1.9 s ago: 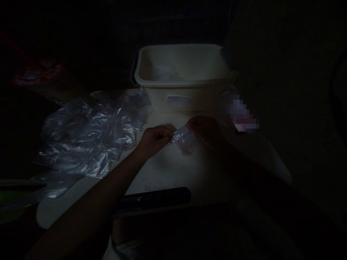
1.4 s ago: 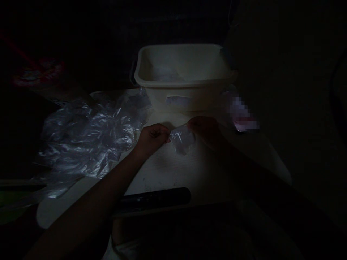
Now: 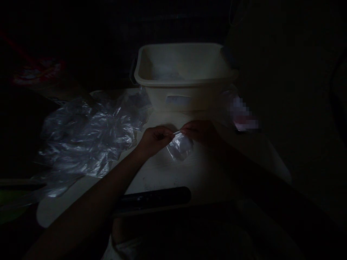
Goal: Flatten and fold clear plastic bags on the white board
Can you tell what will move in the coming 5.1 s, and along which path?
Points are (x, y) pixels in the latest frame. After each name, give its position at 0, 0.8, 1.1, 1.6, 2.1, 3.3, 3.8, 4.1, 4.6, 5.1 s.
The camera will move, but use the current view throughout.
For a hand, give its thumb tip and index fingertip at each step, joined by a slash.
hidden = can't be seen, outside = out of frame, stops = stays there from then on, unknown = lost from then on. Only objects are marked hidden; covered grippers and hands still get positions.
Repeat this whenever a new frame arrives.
left hand: (175, 137)/(174, 138) (171, 135)/(171, 136) (172, 135)/(170, 136) (174, 136)/(174, 137) (172, 138)/(172, 138) (173, 135)/(173, 137) (171, 135)/(170, 136) (172, 134)/(172, 135) (168, 132)/(168, 132) (170, 132)/(169, 132)
right hand: (181, 131)/(180, 134) (181, 135)/(180, 137) (180, 136)/(180, 137) (179, 139)/(179, 139) (180, 136)/(180, 138) (180, 136)/(180, 138) (181, 134)/(181, 137) (181, 135)/(181, 137) (182, 132)/(183, 136) (182, 132)/(182, 135)

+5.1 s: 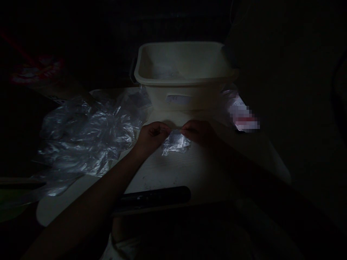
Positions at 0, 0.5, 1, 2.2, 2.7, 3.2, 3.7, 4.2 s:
small folded clear plastic bag: (176, 142) (176, 140) (176, 138) (179, 134) (178, 136) (178, 140) (179, 141) (179, 142)
left hand: (170, 132)/(169, 132) (169, 131)/(169, 131) (169, 129)/(168, 129) (170, 134)/(170, 135) (173, 135)/(170, 138) (173, 136)/(169, 138) (173, 135)/(172, 137) (174, 139)/(172, 139)

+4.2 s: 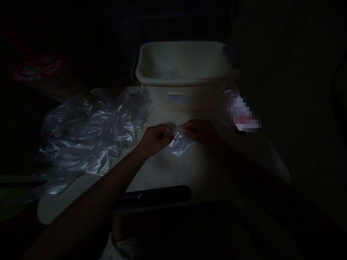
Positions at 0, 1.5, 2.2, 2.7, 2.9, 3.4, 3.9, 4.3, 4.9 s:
small folded clear plastic bag: (180, 142) (175, 128) (175, 124) (175, 122) (175, 122) (175, 120) (175, 127) (175, 135) (171, 128)
left hand: (175, 138)/(173, 139) (176, 135)/(172, 125) (174, 133)/(168, 129) (174, 133)/(168, 130) (173, 132)/(168, 130) (174, 134)/(169, 135) (172, 132)/(171, 132) (173, 132)/(169, 135) (169, 127)/(167, 131)
right hand: (182, 131)/(183, 134) (183, 130)/(187, 135) (184, 132)/(182, 117) (183, 132)/(184, 111) (184, 132)/(185, 110) (187, 126)/(186, 119) (187, 127)/(189, 131) (183, 130)/(181, 132) (179, 127)/(181, 132)

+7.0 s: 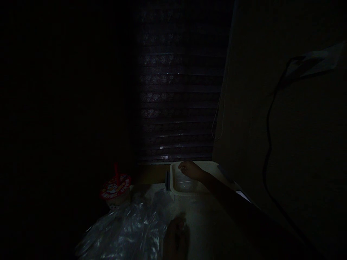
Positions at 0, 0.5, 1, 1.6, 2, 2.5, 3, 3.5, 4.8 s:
clear plastic bag: hidden (157, 203) (157, 204) (173, 220) (189, 236) (192, 254) (199, 252) (205, 259) outside
left hand: (184, 226)/(183, 217) (171, 238)/(177, 236) (155, 224)/(159, 217) (169, 225)/(168, 211) (181, 230)/(182, 223) (182, 232)/(178, 217) (176, 224)/(176, 215) (184, 233)/(174, 215) unknown
right hand: (183, 170)/(177, 169) (174, 211)/(168, 213) (170, 203)/(164, 201) (184, 225)/(181, 231) (199, 229)/(199, 232) (196, 235)/(194, 218) (205, 219)/(208, 234) (210, 235)/(210, 228) outside

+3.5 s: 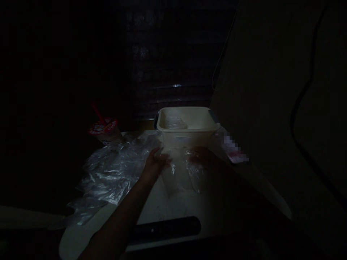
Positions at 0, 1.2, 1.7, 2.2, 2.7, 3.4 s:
clear plastic bag: (182, 172) (186, 184) (185, 182) (184, 183) (184, 184) (185, 187)
right hand: (189, 159)/(190, 156) (197, 182)/(189, 175) (203, 171)/(198, 161) (202, 172)/(197, 161) (184, 175)/(177, 168) (177, 170)/(167, 166)

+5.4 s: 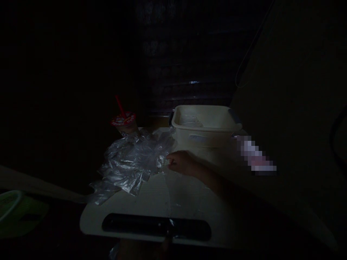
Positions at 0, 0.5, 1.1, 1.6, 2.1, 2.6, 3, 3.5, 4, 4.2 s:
clear plastic bag: (191, 194) (194, 198) (202, 195) (205, 193) stops
right hand: (170, 166)/(166, 161) (174, 168)/(173, 169) (191, 165)/(187, 166) (189, 170)/(183, 160) (191, 171)/(183, 162) (194, 171)/(184, 162) (186, 172)/(180, 159) (179, 186)/(177, 163) (184, 170)/(183, 152) (184, 167)/(184, 151)

